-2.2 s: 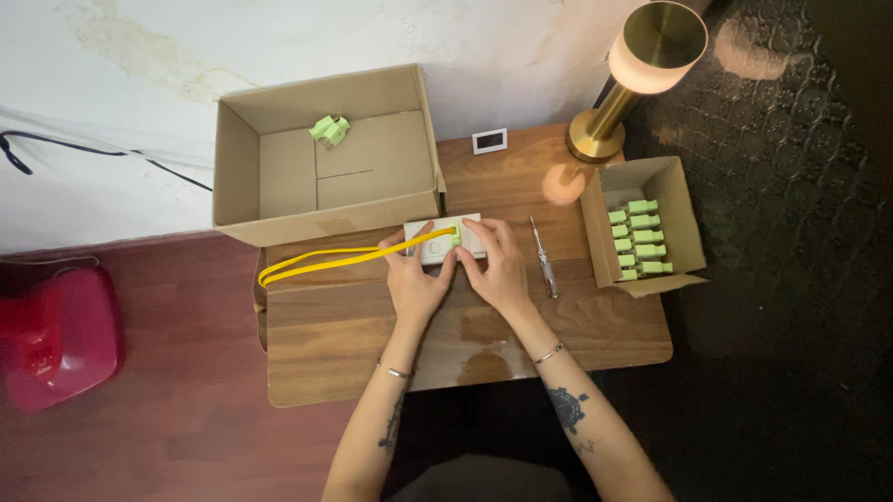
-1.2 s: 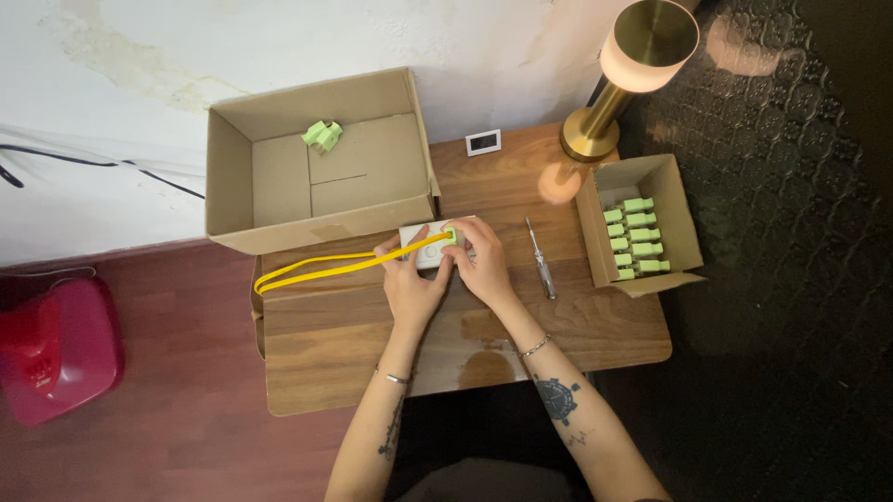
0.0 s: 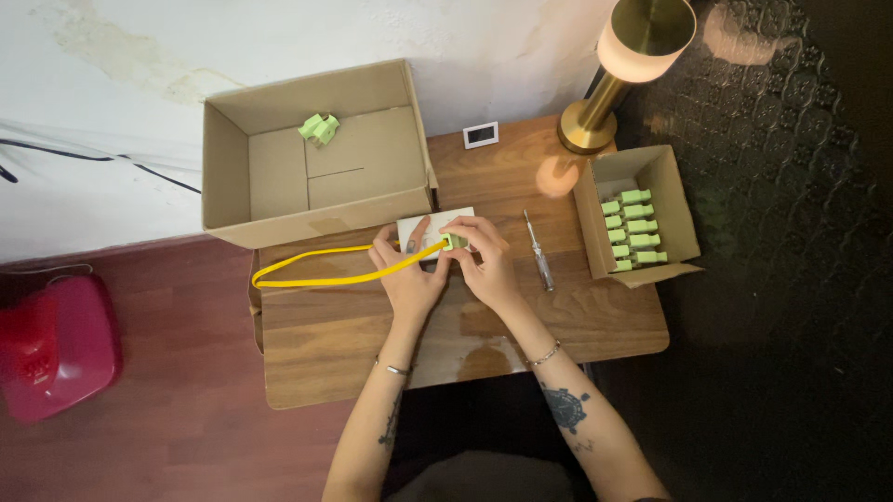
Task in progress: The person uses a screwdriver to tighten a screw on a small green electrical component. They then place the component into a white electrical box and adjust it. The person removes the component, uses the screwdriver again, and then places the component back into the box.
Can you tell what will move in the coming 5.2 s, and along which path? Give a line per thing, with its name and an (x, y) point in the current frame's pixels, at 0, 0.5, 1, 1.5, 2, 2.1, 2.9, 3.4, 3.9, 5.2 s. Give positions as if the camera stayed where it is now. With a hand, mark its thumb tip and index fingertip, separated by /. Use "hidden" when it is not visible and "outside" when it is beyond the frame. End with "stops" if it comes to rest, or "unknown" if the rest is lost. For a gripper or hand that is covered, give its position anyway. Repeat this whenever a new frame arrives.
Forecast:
green plug body: (453, 241) (479, 260) (489, 284) (489, 281) (488, 281) (488, 282) (488, 283) (485, 283) (488, 283) (480, 285)
clear-handled screwdriver: (539, 254) (539, 254) (539, 254) (540, 253) (541, 263) (536, 264) (513, 261) (504, 264) (501, 268) (496, 271)
left hand: (446, 252)/(425, 219) (480, 299)/(469, 293) (485, 295)/(485, 277) (498, 294)/(484, 276) (498, 293)/(484, 275) (498, 294)/(484, 276) (498, 294)/(484, 276) (497, 294)/(482, 280) (497, 294)/(484, 277) (493, 294)/(480, 282)
right hand: (442, 247)/(440, 232) (467, 269)/(471, 252) (493, 296)/(484, 273) (533, 268)/(551, 266) (532, 266)/(547, 262) (525, 266)/(538, 260) (497, 262)/(514, 257) (486, 268)/(502, 266) (490, 272)/(493, 270) (484, 281)/(499, 269)

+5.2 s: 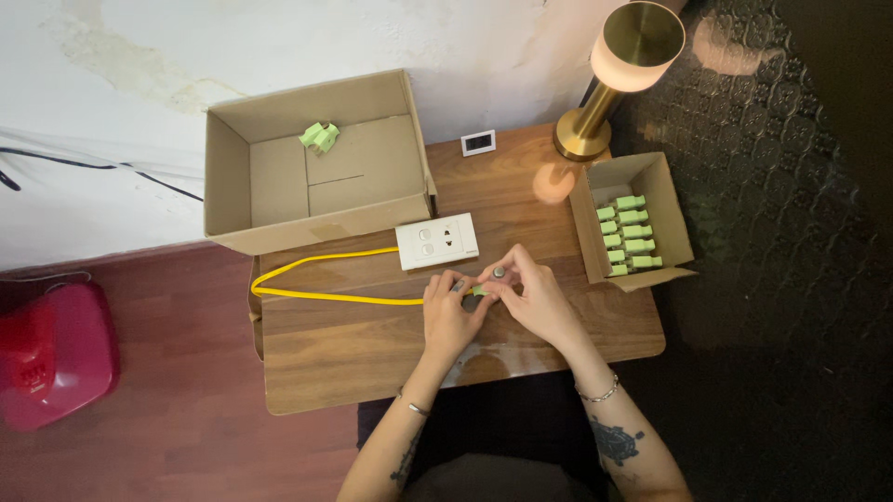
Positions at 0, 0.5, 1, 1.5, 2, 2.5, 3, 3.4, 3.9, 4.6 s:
right hand: (484, 285)/(498, 273) (499, 273)/(483, 266) (477, 290)/(491, 276) (487, 286)/(473, 261) (480, 290)/(480, 281) (473, 297)/(478, 272) (491, 278)/(474, 268) (475, 295)/(485, 277) (484, 284)/(478, 257) (488, 281)/(481, 276)

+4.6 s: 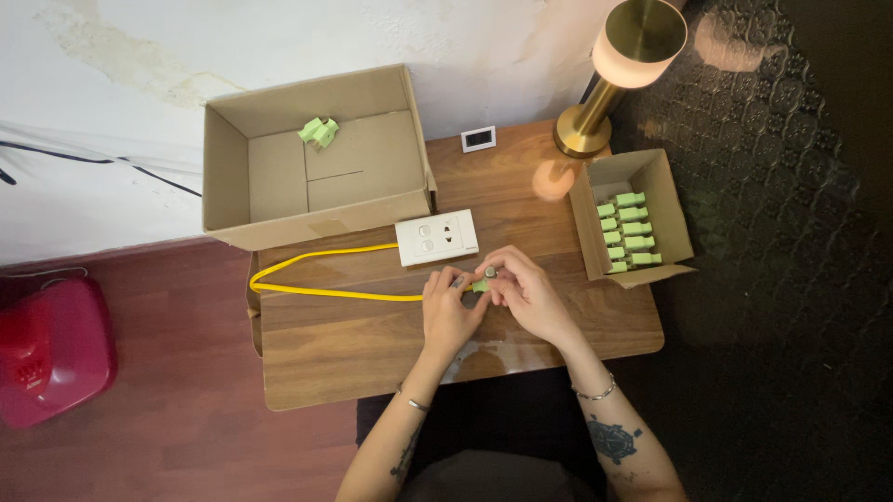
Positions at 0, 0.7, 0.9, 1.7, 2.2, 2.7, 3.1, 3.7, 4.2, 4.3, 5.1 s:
right hand: (488, 277)/(481, 272) (478, 286)/(484, 274) (485, 280)/(480, 270) (480, 286)/(482, 276) (484, 284)/(479, 258) (479, 287)/(482, 277) (492, 273)/(474, 264) (481, 285)/(489, 273) (494, 269)/(476, 255) (489, 276)/(478, 250) (495, 274)/(482, 267)

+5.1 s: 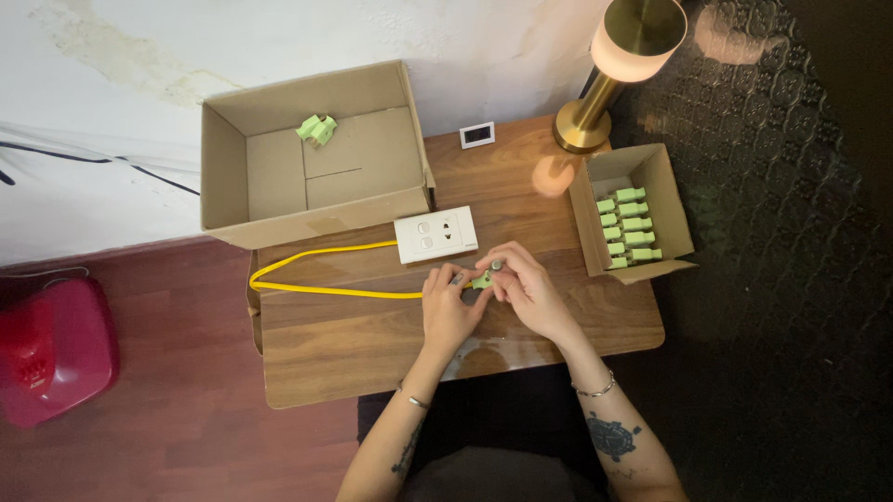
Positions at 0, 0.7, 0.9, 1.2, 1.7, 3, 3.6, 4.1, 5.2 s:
clear-handled screwdriver: (495, 268) (495, 273) (493, 269) (494, 265) (524, 259) (538, 240) stops
left hand: (492, 290)/(481, 276) (492, 289)/(478, 281) (495, 290)/(482, 277) (496, 291)/(482, 275) (497, 291)/(483, 273) (495, 292)/(483, 272) (488, 295)/(482, 274) (487, 310)/(483, 288) (465, 306)/(466, 299)
right hand: (494, 271)/(481, 264) (480, 282)/(488, 270) (486, 276)/(488, 268) (495, 269)/(481, 261) (517, 260)/(524, 245) (519, 268)/(505, 265) (518, 269)/(508, 264) (489, 304)/(490, 283) (488, 307)/(487, 284)

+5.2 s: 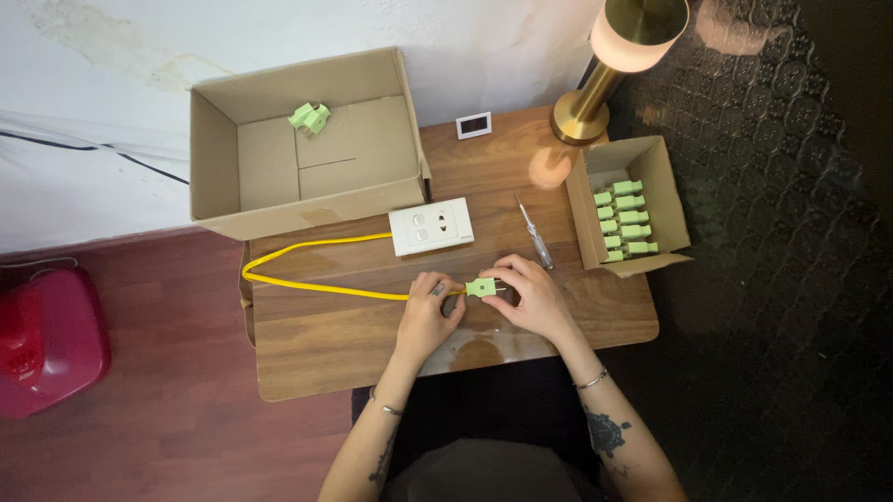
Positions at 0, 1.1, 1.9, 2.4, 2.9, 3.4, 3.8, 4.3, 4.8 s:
green plug cover: (481, 286) (492, 258) (490, 259) (495, 251) stops
right hand: (483, 300)/(482, 277) (503, 267)/(498, 248) (501, 265)/(493, 256) (505, 263)/(501, 258) (506, 267)/(501, 262) (501, 281)/(500, 280) (502, 280)/(500, 279) (510, 271)/(509, 271) (503, 281)/(503, 277)

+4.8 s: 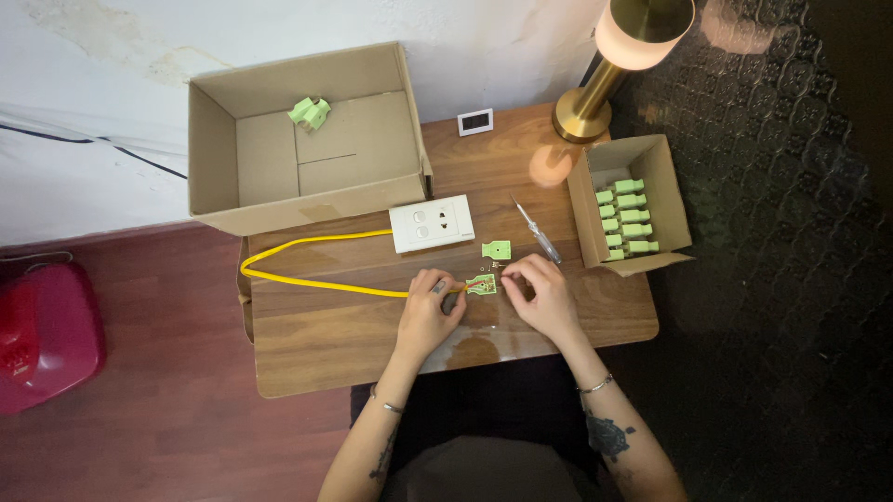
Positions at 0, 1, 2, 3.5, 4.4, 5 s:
left hand: (459, 295)/(461, 290) (459, 296)/(460, 291) (456, 285)/(457, 279) (485, 297)/(476, 274) stops
right hand: (503, 280)/(503, 276) (507, 278)/(506, 276) (490, 295)/(491, 275) (503, 278)/(504, 272) (501, 287)/(499, 286) (506, 279)/(504, 278)

